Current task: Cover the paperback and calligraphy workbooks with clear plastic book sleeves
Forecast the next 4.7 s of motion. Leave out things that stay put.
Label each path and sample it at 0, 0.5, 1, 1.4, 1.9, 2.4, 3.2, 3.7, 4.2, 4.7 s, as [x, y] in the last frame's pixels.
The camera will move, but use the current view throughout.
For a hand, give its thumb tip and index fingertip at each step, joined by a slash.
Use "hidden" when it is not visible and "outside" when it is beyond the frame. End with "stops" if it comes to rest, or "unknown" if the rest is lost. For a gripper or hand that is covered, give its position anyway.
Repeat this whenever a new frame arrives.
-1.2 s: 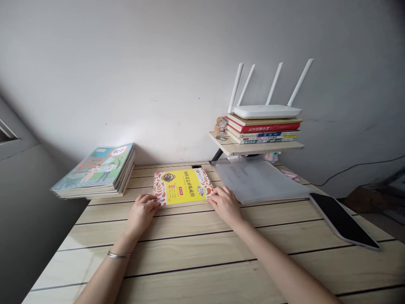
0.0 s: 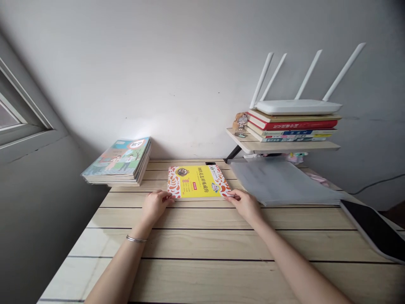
left hand: [172, 197]/[172, 196] [167, 194]/[168, 193] [185, 201]/[183, 199] [179, 194]/[175, 186] [183, 190]/[184, 188] [186, 208]/[190, 209] [183, 206]/[182, 212] [183, 211]/[178, 203] [166, 191]/[159, 191] [187, 202]/[178, 208]
right hand: [227, 196]/[228, 197] [229, 201]/[226, 202] [216, 171]/[213, 170] [219, 187]/[222, 192] [220, 194]/[226, 200] [195, 211]/[194, 209] [229, 208]/[228, 211] [229, 202]/[225, 200] [212, 196]/[209, 199] [209, 167]/[209, 165]

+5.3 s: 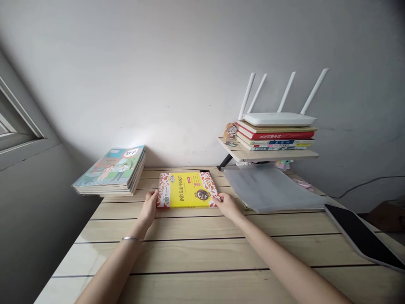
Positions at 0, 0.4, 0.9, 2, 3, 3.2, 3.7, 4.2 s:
yellow paperback book: [187, 189] [192, 191] [191, 189] [190, 190] [186, 197] [189, 195] [191, 192] [188, 202]
left hand: [159, 189]/[159, 192] [176, 204]/[175, 201] [172, 205]/[173, 207] [195, 220]/[193, 213] [176, 193]/[171, 192] [181, 194]/[174, 189] [181, 193]/[176, 186] [174, 208]/[174, 211]
right hand: [213, 198]/[214, 199] [210, 200]/[210, 196] [199, 207]/[198, 208] [198, 174]/[197, 174] [203, 200]/[209, 207] [205, 200]/[211, 206] [207, 194]/[203, 197] [204, 203]/[201, 206]

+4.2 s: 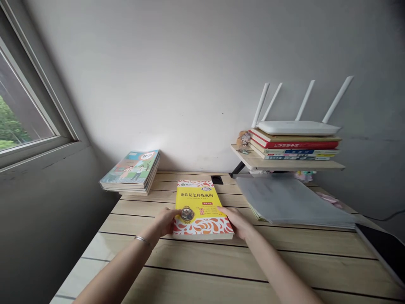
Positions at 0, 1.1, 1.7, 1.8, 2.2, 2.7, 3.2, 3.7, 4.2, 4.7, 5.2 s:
yellow paperback book: [199, 205] [182, 184] [127, 159] [128, 161] [130, 166] stops
stack of workbooks with teal cartoon cover: [132, 170] [132, 170] [132, 170] [132, 170] [132, 170] [132, 170] [132, 170] [132, 170] [132, 170] [132, 170] [127, 189]
left hand: [185, 210]/[185, 213] [156, 198]/[158, 187] [107, 168]/[112, 166] [108, 169]/[113, 168] [99, 172]/[107, 170] [109, 185]/[111, 174] stops
right hand: [215, 209]/[212, 211] [199, 198]/[199, 199] [138, 164]/[139, 166] [138, 165]/[139, 168] [141, 172]/[141, 174] [142, 172]/[144, 174] [140, 184]/[141, 173] [141, 190]/[140, 177] [144, 190]/[140, 179] [144, 190]/[140, 178] [147, 196]/[141, 180]

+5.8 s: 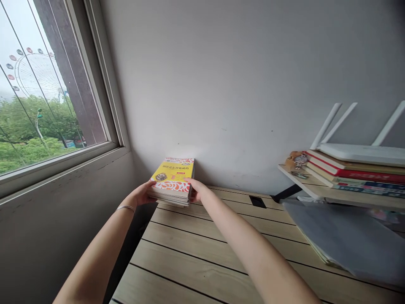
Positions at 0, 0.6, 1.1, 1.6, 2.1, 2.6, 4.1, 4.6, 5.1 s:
yellow paperback book: [174, 173] [222, 207] [223, 218] [223, 218] [223, 218] [223, 218] [225, 242] [211, 234] [181, 211]
stack of workbooks with teal cartoon cover: [170, 196] [227, 247] [221, 257] [221, 257] [221, 257] [221, 257] [228, 261] [211, 249] [179, 224]
stack of small tan books: [171, 204] [171, 204] [171, 204] [173, 184] [172, 192] [212, 175] [181, 177] stops
left hand: [157, 181]/[158, 187] [203, 220]/[195, 222] [171, 198]/[165, 205] [163, 182]/[164, 189] [163, 186]/[165, 194] [189, 176]/[194, 180] [213, 255]/[195, 217] [195, 242]/[187, 214] [169, 220]/[162, 201]
right hand: [183, 179]/[183, 185] [240, 222]/[236, 226] [237, 213]/[240, 209] [177, 181]/[176, 188] [181, 191]/[180, 195] [230, 178]/[228, 184] [247, 270]/[248, 231] [230, 259]/[230, 228] [194, 231]/[196, 205]

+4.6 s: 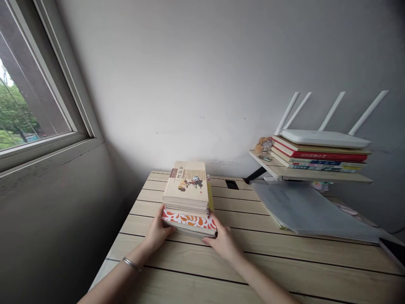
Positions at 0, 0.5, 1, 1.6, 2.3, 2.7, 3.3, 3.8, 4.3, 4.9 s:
yellow paperback book: [190, 219] [161, 201] [153, 194] [152, 193] stops
stack of workbooks with teal cartoon cover: [189, 232] [159, 214] [150, 204] stops
stack of small tan books: [187, 185] [187, 185] [187, 185] [187, 185] [150, 167] [149, 167] [148, 169] [152, 167] [153, 165] [154, 164]
left hand: [175, 228]/[167, 203] [149, 212]/[142, 193] [141, 202]/[135, 186] [140, 200]/[132, 190] [129, 178]/[129, 174] [136, 171]/[138, 176] [137, 182]/[138, 178] [138, 186]/[137, 183] [138, 183]/[138, 180] [146, 187]/[136, 176]
right hand: [206, 238]/[207, 211] [174, 219]/[176, 194] [163, 210]/[167, 187] [165, 210]/[165, 190] [165, 181]/[166, 175] unknown

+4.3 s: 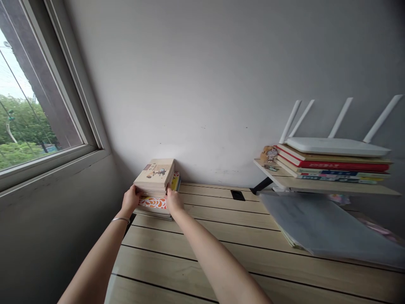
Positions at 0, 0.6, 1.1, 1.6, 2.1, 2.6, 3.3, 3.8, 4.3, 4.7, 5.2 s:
stack of clear plastic sleeves: [323, 225] [323, 225] [323, 225] [323, 221] [318, 225] [321, 224] [285, 246] [275, 270] [290, 287] outside [325, 302]
single clear plastic sleeve: hidden hidden hidden hidden hidden hidden hidden [229, 235] [172, 244] [211, 267] [209, 258]
left hand: [142, 193]/[141, 190] [148, 198]/[139, 186] [224, 252]/[220, 233] [245, 247]/[245, 243] [257, 205]/[255, 194] [263, 199]/[270, 199] [245, 240]/[261, 235] [223, 240]/[222, 232] [202, 278]/[194, 270] unknown
right hand: [167, 196]/[168, 184] [188, 222]/[182, 205] [300, 253]/[276, 229] [328, 241]/[309, 231] [331, 252]/[320, 249] [344, 253]/[328, 247] [342, 238]/[341, 240] [312, 242]/[307, 248] [304, 258]/[297, 249] [345, 279]/[338, 271] [353, 281]/[350, 279]

